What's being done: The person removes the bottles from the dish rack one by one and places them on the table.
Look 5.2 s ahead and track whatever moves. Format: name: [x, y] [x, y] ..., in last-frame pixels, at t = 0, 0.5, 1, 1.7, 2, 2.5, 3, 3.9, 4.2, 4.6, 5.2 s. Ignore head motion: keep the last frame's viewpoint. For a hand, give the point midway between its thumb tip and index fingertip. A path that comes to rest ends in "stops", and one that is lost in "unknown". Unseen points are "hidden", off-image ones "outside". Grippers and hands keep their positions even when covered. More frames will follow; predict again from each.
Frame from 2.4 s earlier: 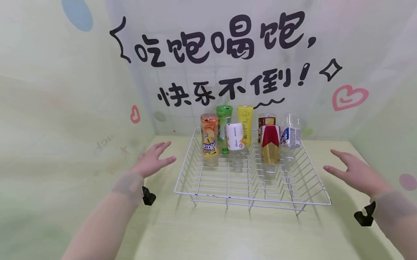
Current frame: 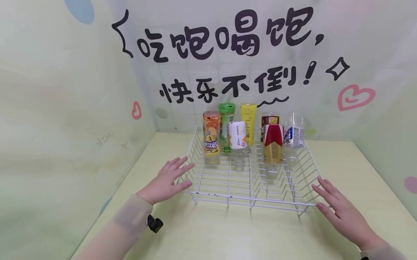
orange-labeled iced tea bottle: [212, 136] [212, 136] [212, 136] [213, 135] [212, 135] [212, 135] [211, 134] [216, 123] [221, 123] [226, 129] [231, 135]
left hand: [187, 174] [200, 143] [200, 133] [203, 138] [205, 139] [209, 139] [209, 140] [211, 130] [213, 130] [215, 133] [219, 136]

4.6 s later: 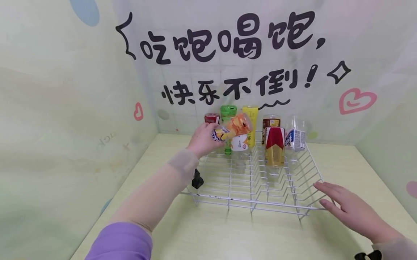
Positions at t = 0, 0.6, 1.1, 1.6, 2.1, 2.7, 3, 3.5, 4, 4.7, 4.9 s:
orange-labeled iced tea bottle: [227, 131] [232, 136] [237, 140] [236, 143] [238, 146] [240, 148] [241, 147] [249, 143] [267, 135] [311, 126] [325, 125]
left hand: [216, 135] [220, 138] [223, 140] [227, 142] [230, 145] [232, 146] [233, 145] [229, 144] [206, 155] [189, 179] [189, 182]
right hand: [309, 193] [291, 160] [256, 140] [238, 141] [238, 145] [237, 147] [239, 147] [249, 145] [271, 138] [307, 131] [320, 131]

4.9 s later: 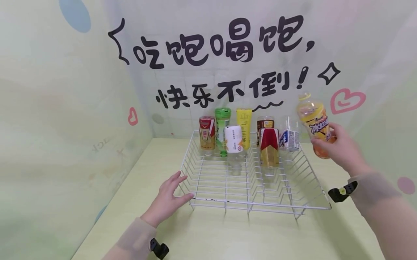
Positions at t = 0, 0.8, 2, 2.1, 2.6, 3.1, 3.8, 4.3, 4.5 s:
orange-labeled iced tea bottle: [317, 126] [336, 135] [320, 153] stops
right hand: [312, 131] [322, 140] [311, 159] [310, 159] [310, 159] [314, 162] [325, 165] [341, 163] [344, 161]

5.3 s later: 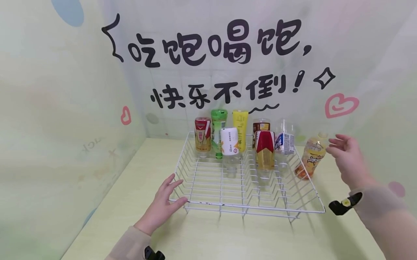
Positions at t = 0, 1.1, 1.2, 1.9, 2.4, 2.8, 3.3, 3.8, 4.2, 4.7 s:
red and gold square bottle: [265, 152] [265, 152] [265, 152] [265, 152] [265, 152] [266, 151] [266, 146] [267, 141] [265, 140] [251, 142]
left hand: [179, 189] [179, 189] [179, 189] [180, 190] [179, 189] [179, 189] [179, 189] [179, 186] [183, 175] [201, 159]
right hand: [323, 139] [262, 149] [262, 150] [260, 153] [260, 153] [260, 152] [260, 147] [261, 141] [259, 142] [248, 145]

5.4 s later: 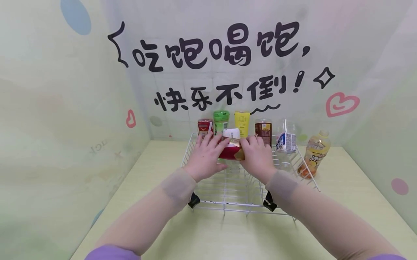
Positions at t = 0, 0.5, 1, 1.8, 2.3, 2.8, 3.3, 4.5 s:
red and gold square bottle: [237, 149] [235, 151] [229, 147] [222, 141] [204, 134] [181, 129] [162, 135] [163, 146]
left hand: [223, 153] [223, 152] [220, 146] [206, 143] [189, 138] [174, 137] [157, 141] [159, 151]
right hand: [234, 151] [230, 151] [225, 147] [229, 149] [251, 155] [278, 168] [297, 185] [303, 196]

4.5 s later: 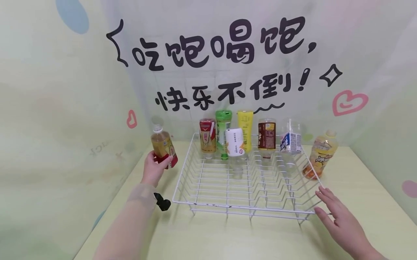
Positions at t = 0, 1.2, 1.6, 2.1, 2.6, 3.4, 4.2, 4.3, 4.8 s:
red and gold square bottle: [164, 147] [171, 156] stops
left hand: [160, 152] [167, 160] [166, 161] [153, 159] [130, 151] [199, 136] [220, 141] [221, 143] [231, 149]

